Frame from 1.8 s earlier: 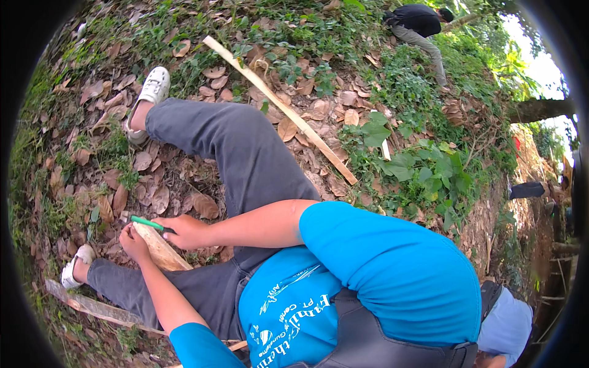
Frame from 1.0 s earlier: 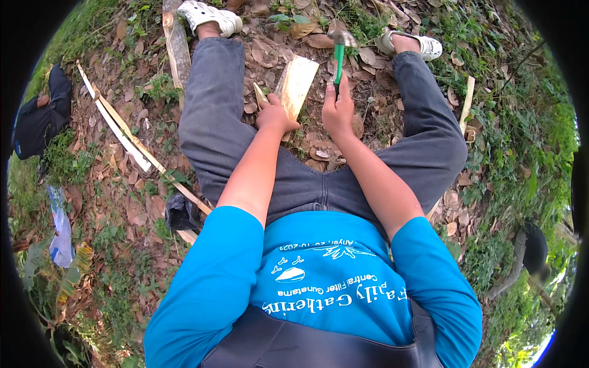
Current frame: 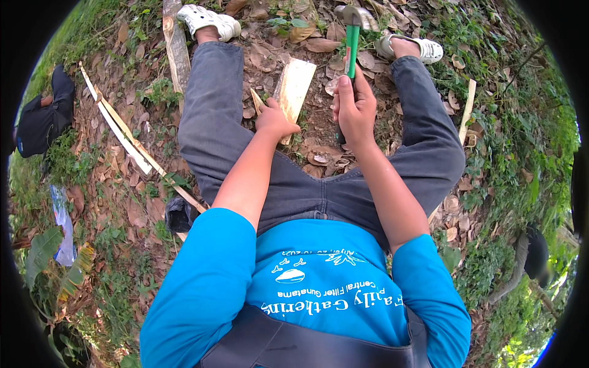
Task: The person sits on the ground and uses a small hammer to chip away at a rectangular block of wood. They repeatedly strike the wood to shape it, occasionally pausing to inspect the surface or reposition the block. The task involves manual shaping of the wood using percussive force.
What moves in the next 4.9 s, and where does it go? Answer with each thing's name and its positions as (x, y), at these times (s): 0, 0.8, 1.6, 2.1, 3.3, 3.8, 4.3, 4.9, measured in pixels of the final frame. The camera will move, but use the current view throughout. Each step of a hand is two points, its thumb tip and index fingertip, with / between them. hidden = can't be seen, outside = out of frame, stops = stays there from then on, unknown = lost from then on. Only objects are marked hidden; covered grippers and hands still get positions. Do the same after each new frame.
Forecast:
green-handled claw hammer: (351, 61) (461, 48) (469, 75) (524, 83) (373, 92) (353, 96) (469, 74) (482, 89)
hollow rectangular wooden block: (294, 90) (282, 84) (284, 84) (287, 84) (284, 89) (291, 86) (282, 85) (279, 88)
left hand: (296, 130)/(267, 100) (271, 101)/(271, 68) (270, 99)/(273, 66) (270, 100)/(272, 68) (272, 100)/(276, 68) (274, 104)/(279, 72) (285, 101)/(284, 60) (286, 100)/(278, 72)
right hand: (344, 78)/(347, 59) (441, 56)/(441, 43) (441, 66)/(448, 61) (516, 76)/(518, 74) (371, 96)/(367, 97) (362, 103)/(364, 105) (496, 65)/(478, 55) (518, 78)/(505, 67)

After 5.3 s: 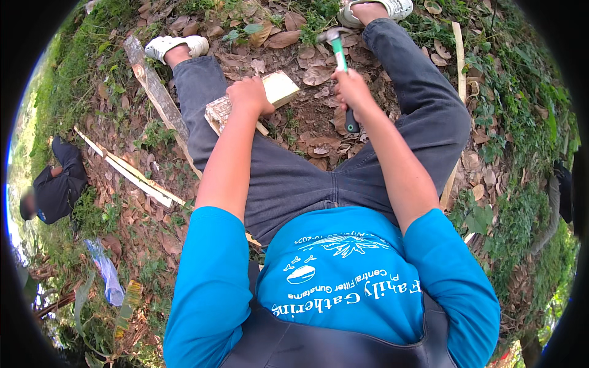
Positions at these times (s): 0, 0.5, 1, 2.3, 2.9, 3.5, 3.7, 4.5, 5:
green-handled claw hammer: (342, 68) (321, 105) (470, 21) (367, 81) (334, 91) (344, 86) (341, 90) (325, 93) (323, 92)
hollow rectangular wooden block: (257, 98) (263, 95) (259, 99) (258, 67) (253, 81) (275, 104) (288, 117) (233, 81) (220, 88)
left hand: (269, 106)/(253, 81) (273, 105)/(257, 82) (270, 108)/(253, 85) (267, 74)/(242, 49) (268, 93)/(238, 70) (273, 110)/(268, 80) (286, 135)/(267, 81) (241, 98)/(211, 76) (222, 104)/(204, 76)
right hand: (340, 71)/(336, 77) (335, 84)/(334, 87) (452, 14)/(436, 10) (356, 81)/(358, 89) (325, 90)/(323, 103) (331, 91)/(327, 91) (338, 99)/(321, 86) (318, 105)/(314, 117) (317, 95)/(318, 111)

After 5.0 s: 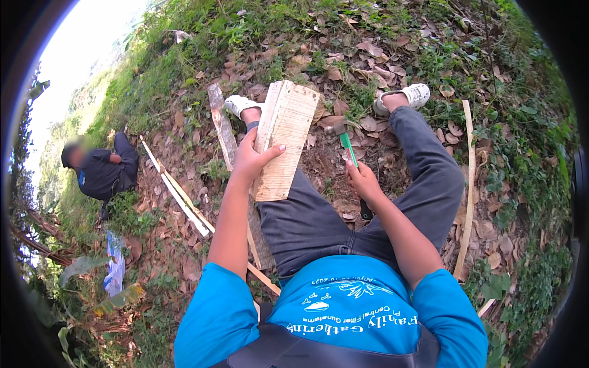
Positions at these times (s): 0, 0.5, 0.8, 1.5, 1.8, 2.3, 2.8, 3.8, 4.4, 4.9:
green-handled claw hammer: (352, 159) (333, 161) (376, 161) (365, 157) (362, 159) (363, 163) (370, 172) (373, 177) stops
hollow rectangular wooden block: (284, 138) (285, 144) (297, 133) (342, 163) (343, 163) (352, 157) (339, 159) (312, 139) (341, 146) (339, 147)
left hand: (284, 147)/(275, 128) (285, 150)/(275, 136) (309, 149)/(293, 126) (349, 183)/(319, 142) (339, 155)/(336, 148) (339, 152)/(342, 148) (343, 174)/(333, 141) (293, 163)/(308, 154) (323, 178)/(332, 198) (341, 179)/(314, 159)
right hand: (348, 160)/(348, 174) (333, 166)/(337, 181) (370, 155)/(366, 169) (354, 157)/(356, 160) (351, 160)/(353, 160) (353, 161)/(356, 168) (379, 158)/(364, 171) (380, 157)/(369, 173) (373, 159)/(364, 176) (365, 164)/(362, 180)

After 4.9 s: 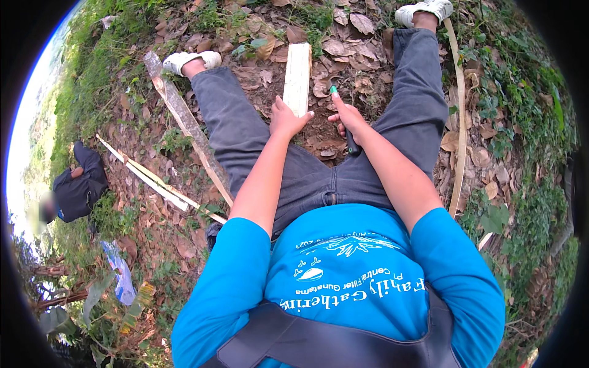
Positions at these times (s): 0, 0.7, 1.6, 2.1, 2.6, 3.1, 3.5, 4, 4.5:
green-handled claw hammer: (341, 109) (341, 110) (313, 93) (284, 79) (282, 77) (274, 60) (291, 49) (294, 51) (319, 80)
hollow rectangular wooden block: (297, 80) (293, 83) (274, 83) (275, 85) (280, 82) (282, 81) (288, 77) (286, 75) (283, 79)
left hand: (308, 114)/(272, 99) (302, 117)/(275, 108) (289, 114)/(254, 103) (293, 114)/(259, 105) (295, 112)/(261, 104) (295, 111)/(263, 103) (296, 111)/(264, 102) (298, 107)/(268, 97) (279, 99)/(253, 101)
right hand: (333, 94)/(333, 111) (330, 100)/(333, 112) (313, 105)/(316, 94) (289, 92)/(288, 83) (286, 84)/(293, 87) (276, 62)/(288, 66) (287, 53)/(298, 56) (293, 52)/(301, 52) (321, 84)/(321, 92)

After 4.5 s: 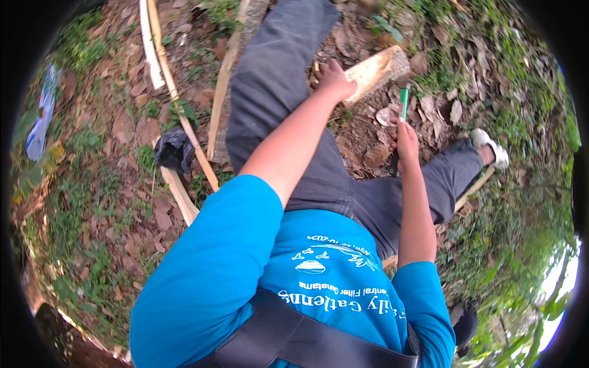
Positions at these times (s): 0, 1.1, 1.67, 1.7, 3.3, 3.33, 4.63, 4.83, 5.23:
green-handled claw hammer: (402, 115) (409, 142) (405, 141) (405, 140) (392, 142) (394, 142) (412, 156) stops
hollow rectangular wooden block: (374, 75) (385, 96) (385, 96) (385, 96) (385, 96) (385, 96) (387, 81) (388, 81) (382, 88)
small metal nail: hidden hidden hidden hidden (362, 139) (368, 141) (396, 140) stops
left hand: (357, 85)/(333, 59) (277, 63)/(268, 63) (204, 144)/(198, 137) (202, 143)/(195, 135) (353, 143)/(353, 134) (364, 147)/(365, 137) (366, 79)/(377, 81) (369, 73)/(378, 81) (374, 114)/(356, 84)
right hand: (401, 120)/(391, 121) (406, 135)/(398, 137) (401, 136)/(393, 140) (401, 136)/(393, 140) (382, 141)/(375, 138) (381, 143)/(375, 139) (405, 144)/(403, 145) (403, 143)/(401, 144) unknown

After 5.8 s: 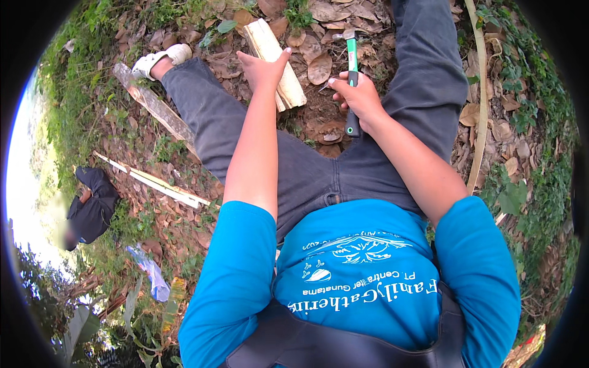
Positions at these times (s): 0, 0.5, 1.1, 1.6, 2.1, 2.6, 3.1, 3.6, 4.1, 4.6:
hollow rectangular wooden block: (275, 66) (271, 89) (269, 104) (275, 103) (275, 110) (317, 124) (311, 118) (315, 118) (283, 89) (297, 75)
left hand: (286, 53)/(241, 53) (291, 105)/(247, 79) (262, 93)/(237, 77) (243, 85)/(239, 88) (255, 98)/(245, 82) (312, 132)/(309, 112) (294, 125)/(289, 100) (311, 138)/(289, 100) (297, 105)/(275, 83) (289, 54)/(285, 46)

